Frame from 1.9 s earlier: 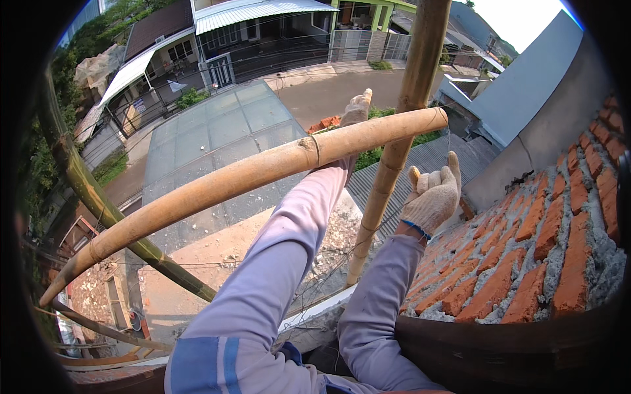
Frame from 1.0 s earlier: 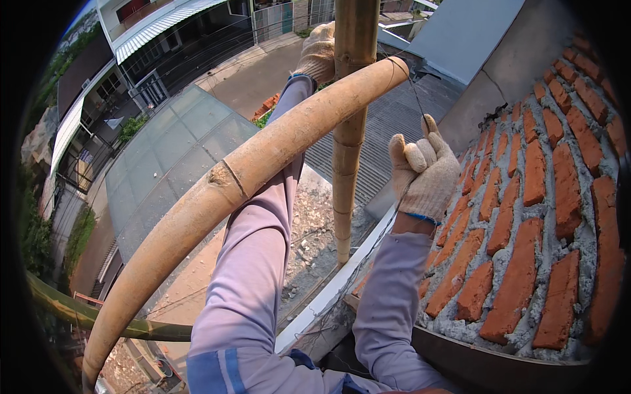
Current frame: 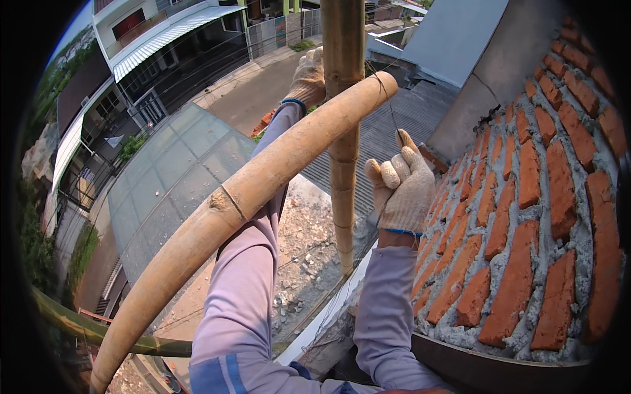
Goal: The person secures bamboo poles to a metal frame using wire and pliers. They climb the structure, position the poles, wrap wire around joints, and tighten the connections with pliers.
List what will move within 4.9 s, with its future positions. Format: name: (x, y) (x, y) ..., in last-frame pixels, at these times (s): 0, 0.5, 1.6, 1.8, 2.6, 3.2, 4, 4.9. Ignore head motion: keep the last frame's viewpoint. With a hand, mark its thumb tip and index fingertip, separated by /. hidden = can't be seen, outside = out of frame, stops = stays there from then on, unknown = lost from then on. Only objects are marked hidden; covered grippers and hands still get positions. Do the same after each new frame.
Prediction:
tan bamboo pole: (226, 207) (225, 204) (230, 186) (229, 186) (227, 193) (240, 192) (251, 203) (251, 193)
thin tie wire: (385, 94) (394, 94) (370, 104) (370, 105) (369, 101) (380, 96) (357, 81) (368, 80)
left hand: (284, 158)/(289, 163) (285, 154)/(290, 158) (326, 113)/(332, 110) (342, 124)/(342, 120) (315, 130)/(316, 126) (327, 79)/(333, 72) (385, 85)/(390, 82) (348, 144)/(349, 133)
right hand: (410, 151)/(401, 134) (409, 149)/(400, 131) (353, 125)/(348, 121) (349, 134)/(348, 125) (355, 140)/(353, 123) (384, 116)/(392, 99) (369, 58)/(360, 41) (374, 48)/(376, 41)

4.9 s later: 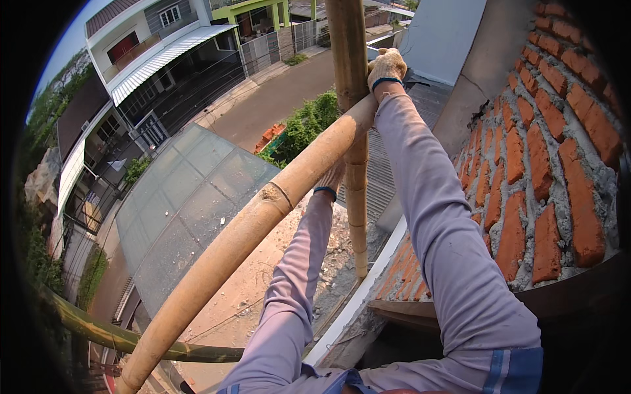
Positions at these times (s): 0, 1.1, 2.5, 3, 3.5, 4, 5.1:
tan bamboo pole: (276, 198) (268, 189) (195, 267) (171, 296) (160, 311) stops
thin tie wire: (369, 92) (377, 87) (388, 103) (382, 111) (383, 111) (381, 116) (385, 107)
left hand: (359, 149)/(358, 139) (377, 114)/(379, 102) (375, 125)/(391, 96) (376, 118)/(385, 104) stops
right hand: (371, 62)/(373, 56) (382, 75)/(381, 73) (404, 97)/(392, 107) (385, 119)/(386, 110) (388, 134)/(394, 119) (386, 119)/(388, 116) (395, 123)/(396, 113)

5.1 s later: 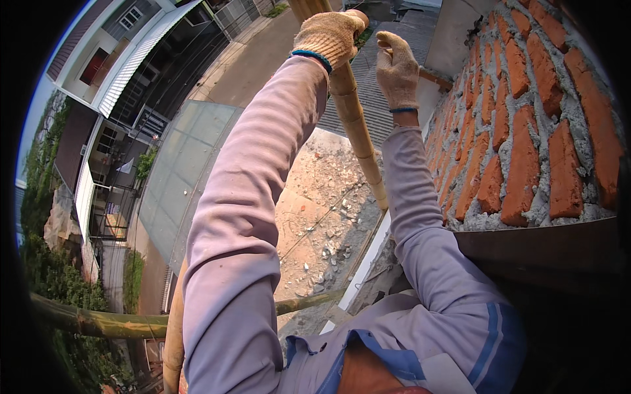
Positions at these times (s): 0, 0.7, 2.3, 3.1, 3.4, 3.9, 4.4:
tan bamboo pole: (179, 291) (172, 317) (256, 135) (254, 154) stops
left hand: (350, 44)/(354, 30) (349, 44)/(355, 33) (340, 21)/(329, 4) (419, 300)/(415, 290) (393, 359)/(395, 356) (340, 354)/(344, 352) (329, 352)/(335, 352)
right hand: (375, 46)/(374, 35) (353, 44)/(358, 36) (353, 272)/(346, 266) (441, 269)/(439, 267) (380, 386)/(356, 385) outside outside

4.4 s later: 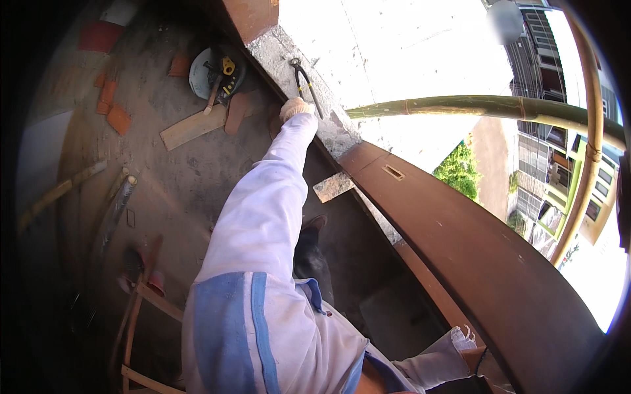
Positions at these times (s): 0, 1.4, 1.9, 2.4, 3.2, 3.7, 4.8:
tan bamboo pole: (594, 153) (594, 153) (546, 250) (539, 236) (537, 237) (544, 260) (544, 258)
black and yellow pliers: (305, 84) (482, 241) (502, 249) (494, 275) (498, 284) (499, 278) (495, 272)
left hand: (311, 105)/(300, 107) (544, 262)/(548, 250) (552, 252)/(561, 232) (552, 252)/(561, 237) (550, 252)/(558, 238) (537, 276)/(543, 264) (536, 275)/(541, 262)
right hand: (551, 346)/(563, 351) (497, 299)/(503, 290) (513, 269)/(514, 275) (501, 283)/(505, 297) (500, 298)/(510, 305) (500, 298)/(509, 305) (512, 288)/(511, 284)

